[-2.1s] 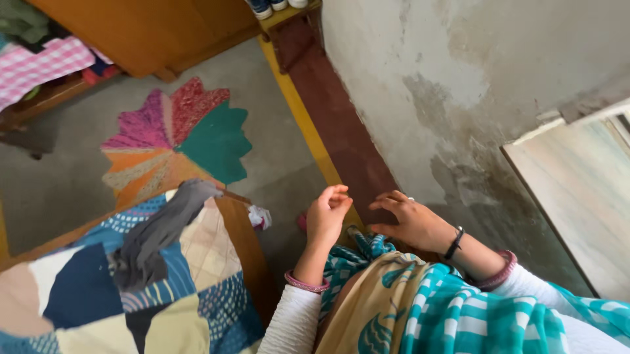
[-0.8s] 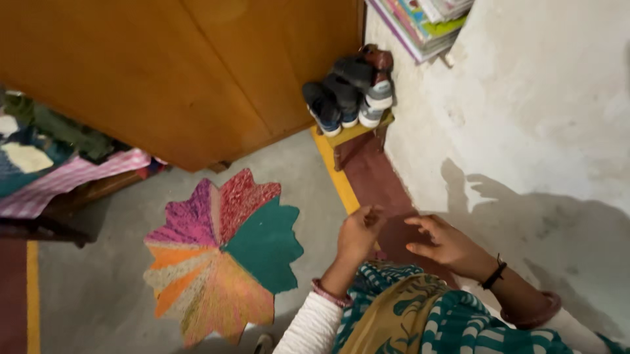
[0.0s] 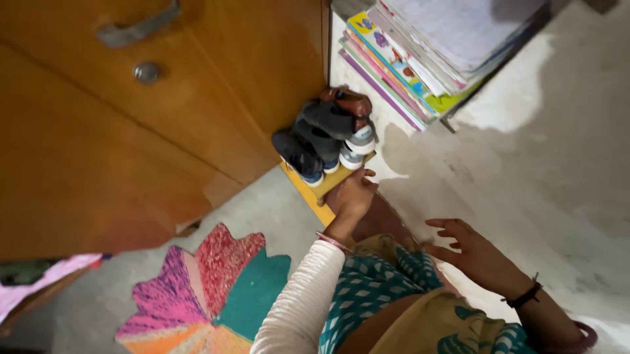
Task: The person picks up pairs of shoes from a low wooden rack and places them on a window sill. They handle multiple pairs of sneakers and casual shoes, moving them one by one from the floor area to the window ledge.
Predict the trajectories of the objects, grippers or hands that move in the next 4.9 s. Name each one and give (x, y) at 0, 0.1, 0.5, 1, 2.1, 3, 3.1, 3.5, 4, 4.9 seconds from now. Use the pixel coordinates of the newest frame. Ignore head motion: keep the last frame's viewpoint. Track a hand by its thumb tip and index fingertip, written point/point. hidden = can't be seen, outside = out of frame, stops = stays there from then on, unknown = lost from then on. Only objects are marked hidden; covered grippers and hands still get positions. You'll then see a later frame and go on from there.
black canvas lace-up shoe: (328, 118) (328, 118) (328, 118) (305, 121) (346, 169) (477, 330) (482, 349) outside outside outside
left hand: (375, 186)/(373, 176) (372, 180)/(369, 171) (363, 159)/(355, 140) (330, 135)/(321, 124) (356, 190)/(360, 183) (472, 288)/(462, 251) (480, 299)/(467, 259) (538, 352)/(522, 305) outside outside
right hand: (426, 247)/(426, 225) (424, 240)/(425, 218) (421, 234)/(429, 218) (404, 230)/(416, 222) (411, 216)/(406, 214) outside/(493, 334) outside outside outside outside

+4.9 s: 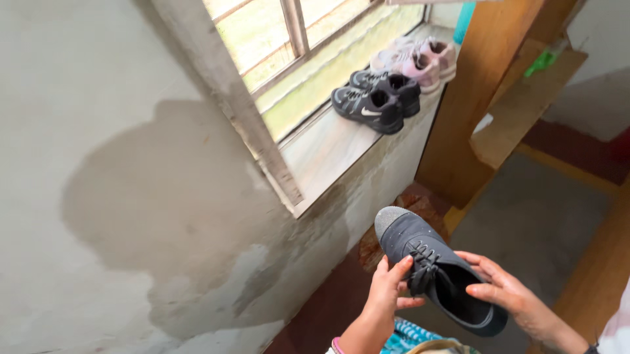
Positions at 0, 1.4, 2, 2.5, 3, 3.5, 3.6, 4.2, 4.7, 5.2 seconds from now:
black canvas lace-up shoe: (438, 269) (345, 150) (331, 145) (330, 139) (331, 142) (334, 148) stops
left hand: (409, 259)/(396, 252) (358, 140)/(327, 146) (346, 129)/(318, 137) (336, 124)/(316, 136) (331, 138)/(320, 147) (340, 150)/(332, 161) (348, 154)/(337, 164) (431, 189)/(421, 188) (440, 227)/(436, 225) (405, 296)/(402, 286)
right hand: (473, 285)/(456, 257) (362, 138)/(352, 132) (350, 132)/(340, 125) (361, 138)/(341, 116) (359, 147)/(348, 123) (384, 155)/(378, 153) (390, 150)/(387, 154) (455, 189)/(440, 184) (464, 226)/(447, 221) (416, 302)/(403, 297)

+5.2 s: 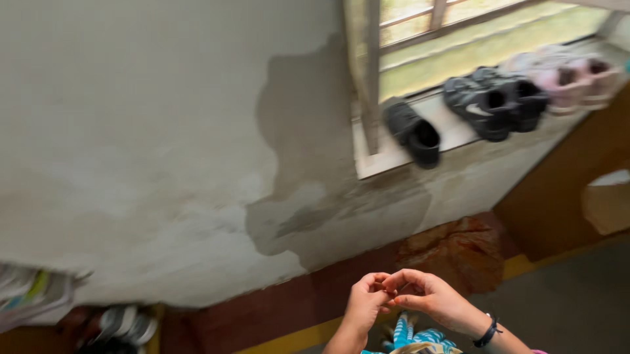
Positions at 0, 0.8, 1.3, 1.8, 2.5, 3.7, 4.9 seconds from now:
left hand: (390, 290)/(393, 280) (300, 325)/(302, 310) (254, 298)/(254, 290) (186, 349)/(186, 340) outside outside outside
right hand: (397, 300)/(387, 289) (313, 333)/(298, 319) (266, 315)/(259, 306) outside/(220, 352) outside outside outside

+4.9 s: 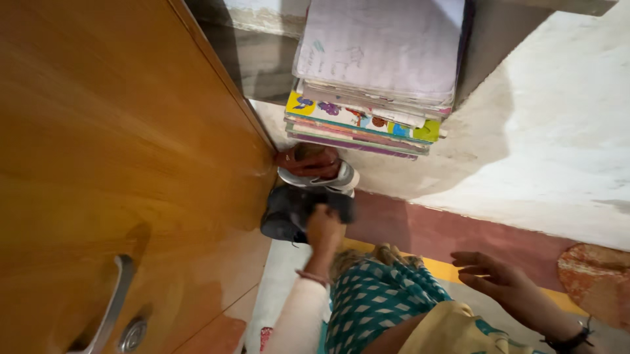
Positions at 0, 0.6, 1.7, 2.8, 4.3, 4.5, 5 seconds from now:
black canvas lace-up shoe: (313, 205) (472, 247) outside outside outside outside outside
left hand: (334, 210)/(327, 209) (521, 309)/(521, 297) outside outside outside outside outside
right hand: (464, 275)/(456, 257) (527, 273)/(503, 268) outside outside outside outside outside

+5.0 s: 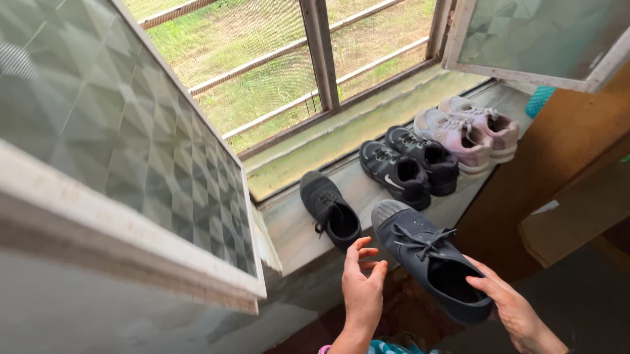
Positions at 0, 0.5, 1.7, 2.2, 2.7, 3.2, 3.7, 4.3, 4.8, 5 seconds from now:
black canvas lace-up shoe: (330, 209) (330, 209) (334, 203) (332, 200) (332, 199) (345, 198) stops
black canvas lace-up shoe: (431, 260) (390, 204) (369, 182) (363, 175) (362, 181) (373, 181) stops
left hand: (384, 264)/(369, 241) (350, 216)/(342, 204) (363, 231)/(340, 204) (353, 234)/(349, 224) (341, 214)/(312, 200) (336, 216)/(319, 206) (358, 235)/(348, 233) (420, 290)/(411, 284) (398, 330)/(388, 324) outside
right hand: (476, 278)/(460, 261) (415, 207)/(411, 205) (395, 224)/(387, 174) (386, 209)/(385, 169) (387, 215)/(391, 182) (399, 219)/(401, 194) (428, 230)/(421, 213) (447, 262)/(431, 229) (428, 306)/(404, 283) (422, 340)/(391, 315)

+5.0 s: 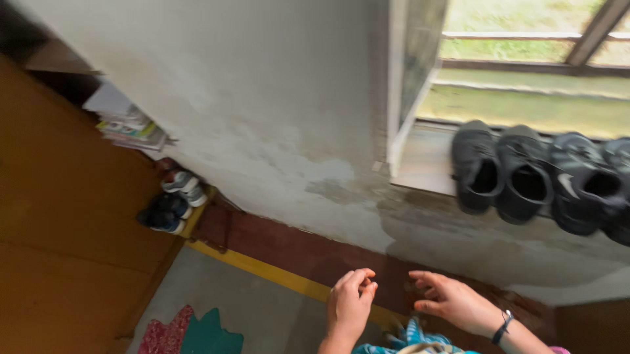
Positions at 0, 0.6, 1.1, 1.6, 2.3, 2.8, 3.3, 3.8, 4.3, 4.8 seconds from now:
black lace-up shoe: (157, 220) (157, 220) (157, 220) (157, 220) (157, 220) (157, 220) (157, 220) (126, 235) (123, 239) (108, 217)
left hand: (374, 284)/(370, 274) (230, 320)/(229, 308) (185, 338)/(186, 327) (144, 307)/(142, 296) (75, 271)/(78, 262) (78, 243)/(81, 236) (91, 225)/(96, 225) (139, 234)/(138, 235) (124, 238)/(122, 235) (89, 227)/(94, 217)
right hand: (416, 304)/(410, 271) (281, 306)/(286, 273) (237, 303)/(241, 275) (190, 285)/(196, 260) (111, 261)/(122, 241) (103, 238)/(113, 224) (105, 222)/(114, 210) (117, 227)/(131, 218) (117, 226)/(133, 219) (112, 213)/(130, 214)

